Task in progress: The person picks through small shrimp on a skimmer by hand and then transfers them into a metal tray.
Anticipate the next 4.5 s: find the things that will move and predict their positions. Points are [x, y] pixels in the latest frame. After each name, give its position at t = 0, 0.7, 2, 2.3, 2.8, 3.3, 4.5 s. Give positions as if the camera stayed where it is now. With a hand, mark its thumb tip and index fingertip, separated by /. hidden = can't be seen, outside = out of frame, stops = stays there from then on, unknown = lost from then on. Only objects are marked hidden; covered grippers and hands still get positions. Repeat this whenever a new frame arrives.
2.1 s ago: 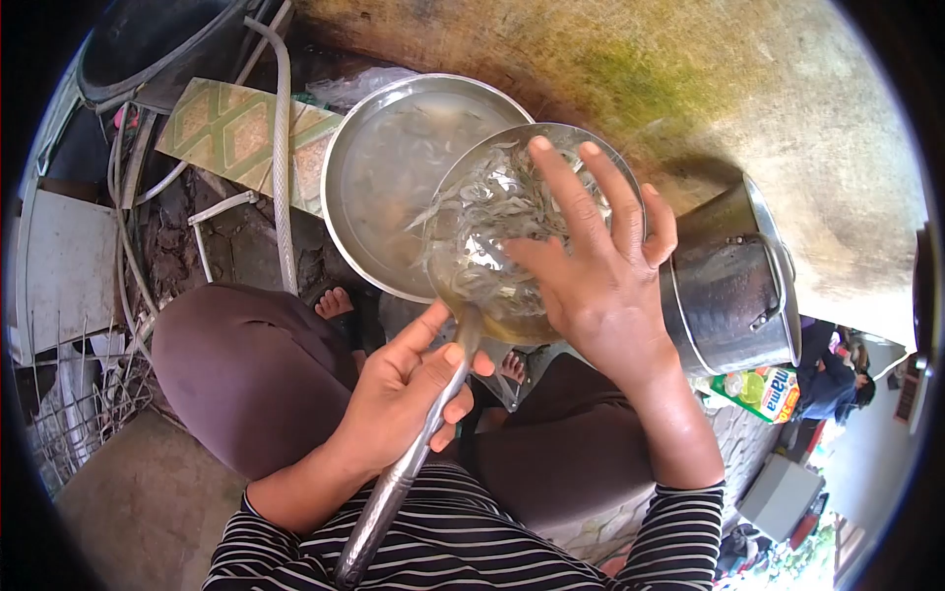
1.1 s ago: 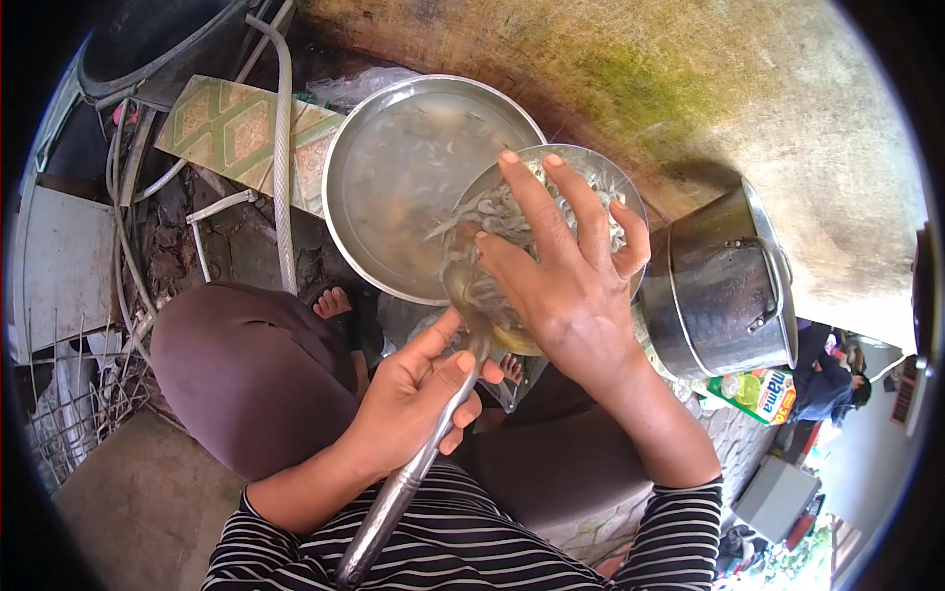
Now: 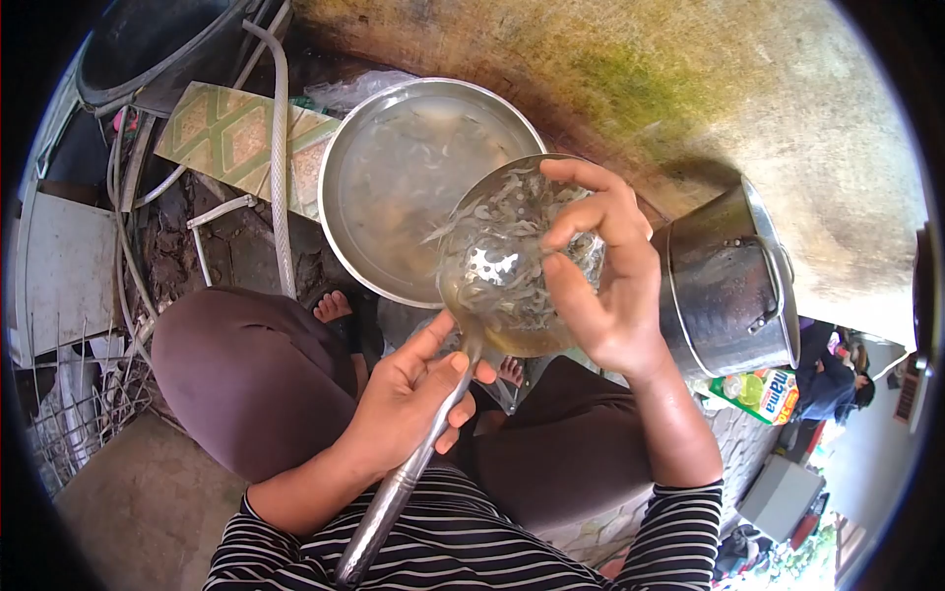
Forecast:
metal skimmer with small shrimp: [524, 262] [529, 259] [522, 248] [524, 248] [506, 233] [534, 243] [539, 259]
left hand: [463, 352]/[460, 303] [465, 348]/[463, 305] [451, 344]/[452, 299] [452, 345]/[453, 300] [407, 317]/[439, 293] [430, 324]/[463, 308] [457, 366]/[464, 315]
right hand: [554, 260]/[561, 241] [597, 222]/[606, 219] [626, 254]/[628, 246] [657, 247]/[661, 240] [710, 434]/[716, 428] [531, 483]/[533, 482] [584, 363]/[569, 335]

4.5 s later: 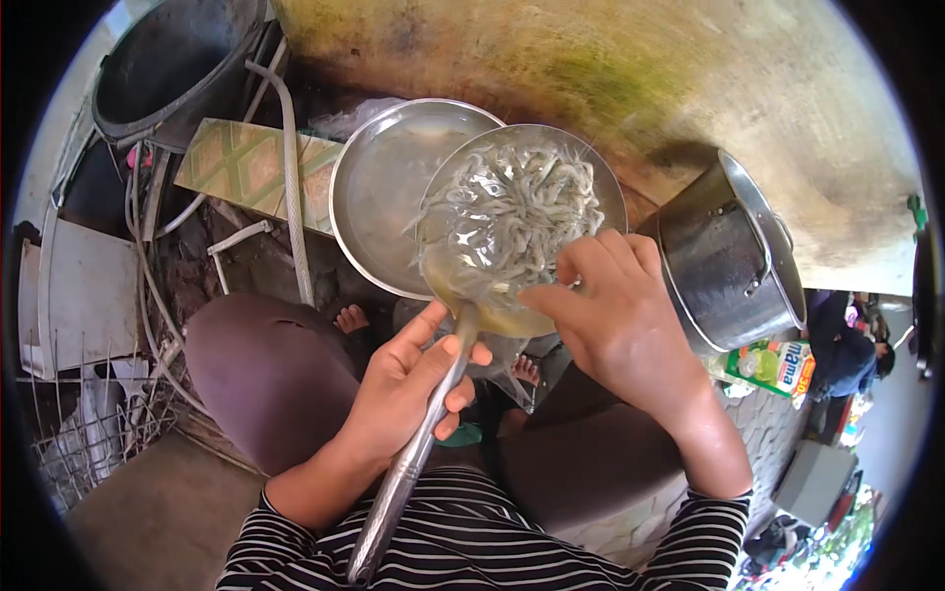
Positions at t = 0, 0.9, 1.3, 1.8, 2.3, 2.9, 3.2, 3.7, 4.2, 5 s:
metal skimmer with small shrimp: [517, 236] [522, 242] [517, 238] [517, 238] [517, 239] [517, 234] [522, 238] [521, 236] [525, 240] [533, 247]
right hand: [570, 326]/[548, 296] [586, 301]/[554, 260] [572, 302]/[543, 259] [570, 300]/[536, 254] [566, 305]/[535, 266] [570, 314]/[532, 271] [575, 293]/[541, 246] [571, 303]/[535, 251] [575, 292]/[541, 243] [557, 269]/[543, 236]

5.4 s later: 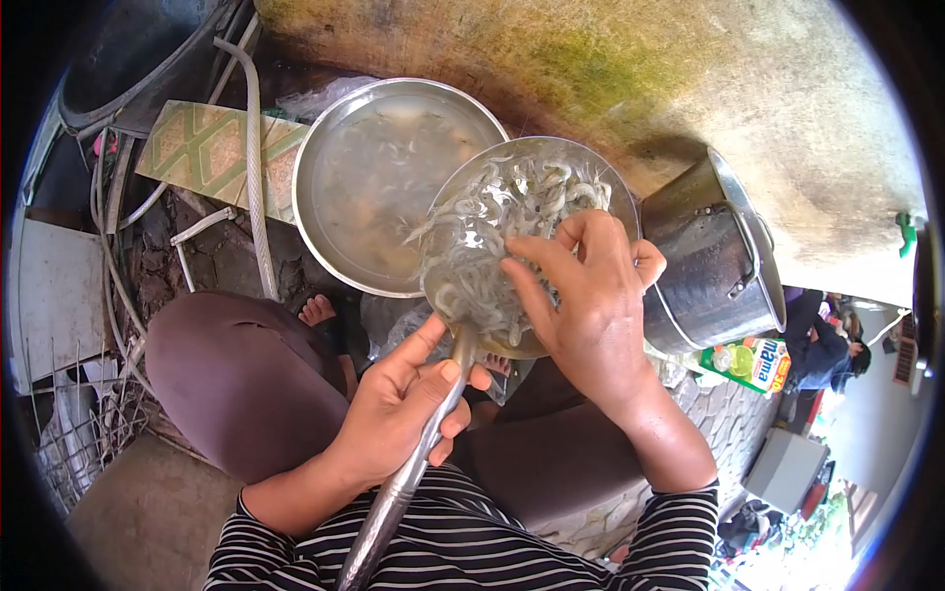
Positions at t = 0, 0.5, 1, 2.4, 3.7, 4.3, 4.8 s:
metal skimmer with small shrimp: [520, 251] [522, 249] [485, 237] [515, 249] [505, 242] stops
left hand: [455, 359]/[455, 305] [449, 358]/[448, 303] [391, 326]/[427, 303] [435, 361]/[444, 311] [432, 355]/[440, 300] stops
right hand: [530, 271]/[531, 247] [630, 265]/[636, 234] [641, 454]/[639, 447] [632, 362]/[617, 351] [559, 311]/[571, 301] [580, 301]/[588, 292] [698, 222]/[704, 212]

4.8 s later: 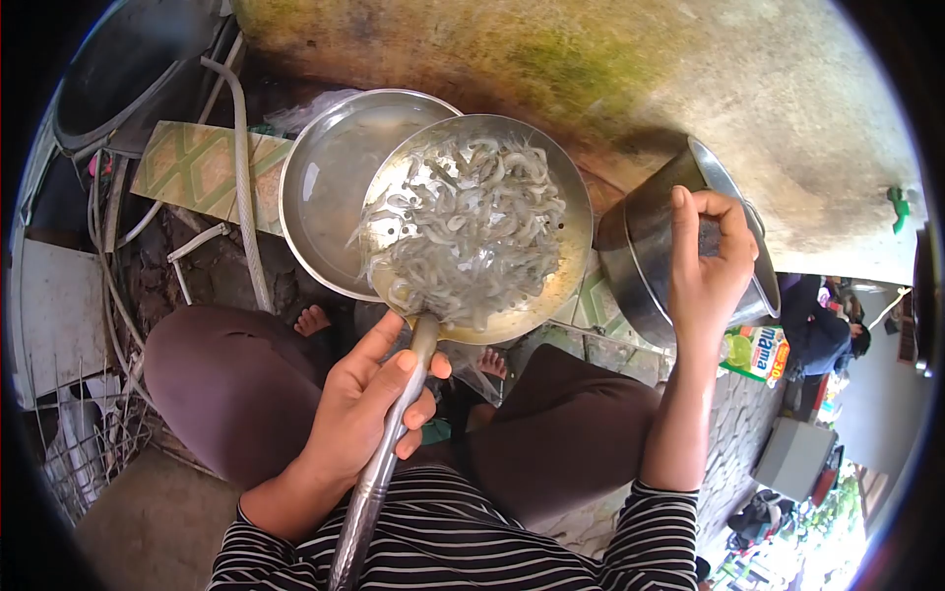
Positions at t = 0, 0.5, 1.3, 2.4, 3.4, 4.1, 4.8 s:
right hand: [674, 209]/[680, 198] [677, 208]/[683, 177] [585, 262]/[525, 233] [589, 263]/[538, 254] [594, 269]/[544, 272] [579, 273]/[558, 273] [537, 278]/[543, 272]

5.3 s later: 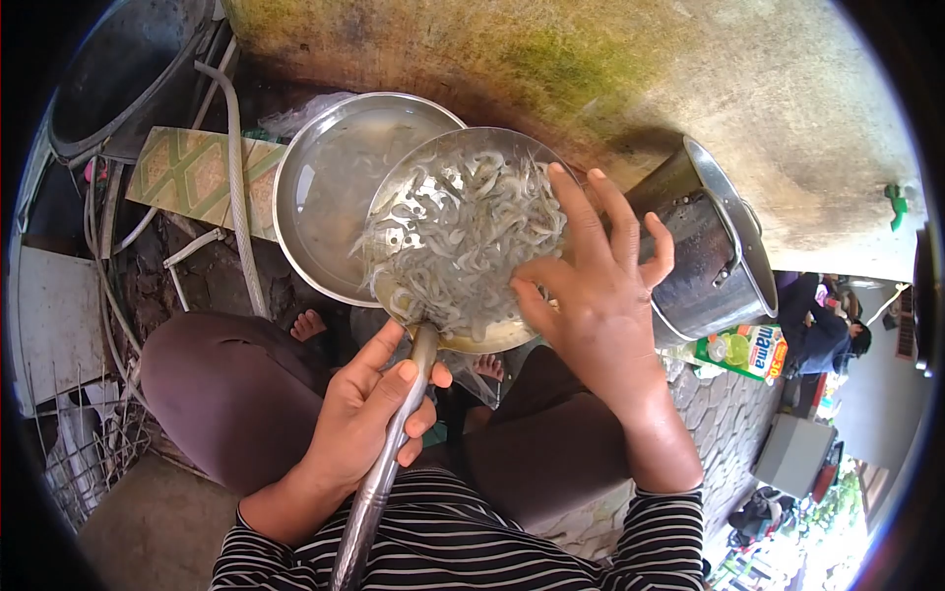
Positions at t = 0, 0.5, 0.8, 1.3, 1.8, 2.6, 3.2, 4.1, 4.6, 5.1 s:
right hand: [537, 284]/[543, 278] [596, 267]/[603, 251] [709, 392]/[716, 381] [549, 473]/[548, 472] [594, 449]/[595, 439] [542, 298]/[520, 298] [549, 302]/[506, 296] [537, 327]/[519, 328] [512, 360]/[519, 350] [521, 355]/[530, 349]

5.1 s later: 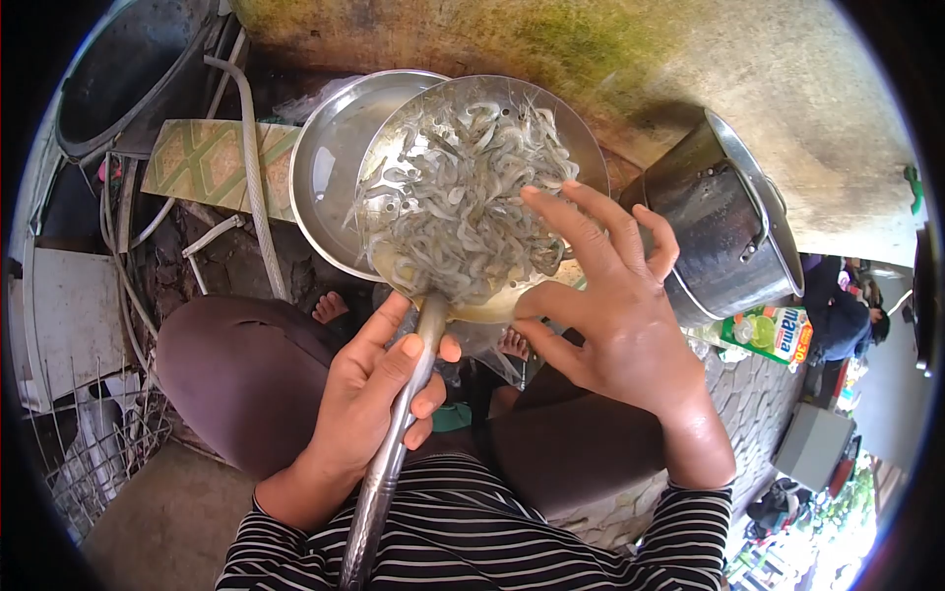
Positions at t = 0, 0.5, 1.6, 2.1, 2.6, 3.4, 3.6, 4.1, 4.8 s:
left hand: [412, 332]/[419, 281] [417, 335]/[425, 282] [402, 314]/[430, 283] [420, 333]/[430, 285] [401, 326]/[411, 278] unknown
right hand: [544, 327]/[553, 320] [686, 269]/[694, 247] [582, 452]/[583, 438] [664, 313]/[657, 288] [614, 230]/[572, 227] [536, 266]/[473, 258] [559, 244]/[507, 232] [528, 275]/[485, 287] [507, 279]/[475, 268]

